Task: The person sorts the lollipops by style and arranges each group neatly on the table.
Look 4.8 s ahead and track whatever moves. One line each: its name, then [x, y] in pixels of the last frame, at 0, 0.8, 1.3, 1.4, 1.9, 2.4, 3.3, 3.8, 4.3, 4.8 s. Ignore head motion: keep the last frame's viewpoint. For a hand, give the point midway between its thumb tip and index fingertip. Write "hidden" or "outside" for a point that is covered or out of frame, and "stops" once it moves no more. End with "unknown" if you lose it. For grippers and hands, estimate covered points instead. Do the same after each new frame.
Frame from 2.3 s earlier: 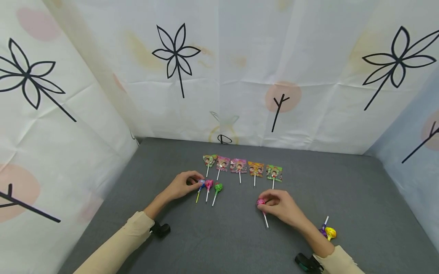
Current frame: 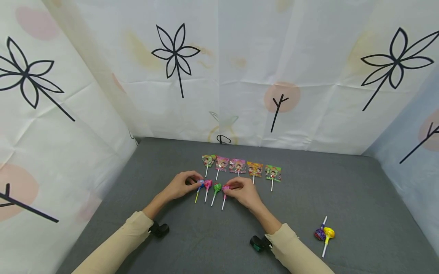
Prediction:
right hand: [224, 189] [224, 191] [229, 193] [232, 193] [246, 197] [264, 199] [303, 201] [321, 212] [328, 224] [326, 229]

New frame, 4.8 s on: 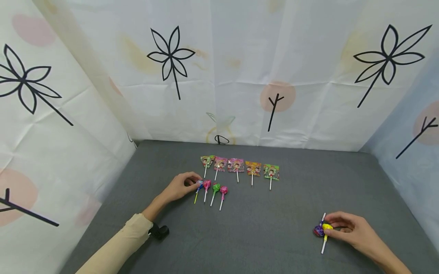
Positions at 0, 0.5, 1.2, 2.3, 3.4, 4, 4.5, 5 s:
yellow round lollipop: [327, 229] [329, 228] [320, 215] [284, 206] [247, 199] [236, 195] [232, 193] [231, 193]
right hand: [324, 226] [326, 227] [319, 214] [283, 206] [244, 199] [233, 195] [230, 192] [228, 192]

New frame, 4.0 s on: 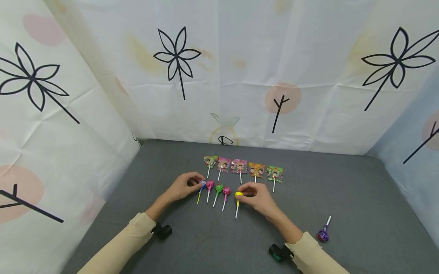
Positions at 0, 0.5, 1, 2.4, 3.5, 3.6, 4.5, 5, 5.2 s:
right hand: [236, 196] [233, 193] [231, 193] [251, 194] [301, 206] [304, 208] [328, 230] [324, 235] [323, 236]

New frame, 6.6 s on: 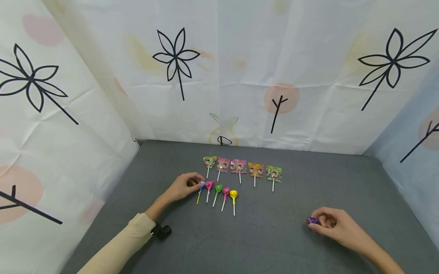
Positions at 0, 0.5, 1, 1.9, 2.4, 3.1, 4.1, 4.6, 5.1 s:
purple round lollipop: [313, 221] [298, 213] [282, 207] [265, 202] [257, 206] [251, 201] [244, 197] stops
right hand: [311, 225] [296, 218] [281, 209] [264, 198] [255, 202] [249, 201] [242, 197] stops

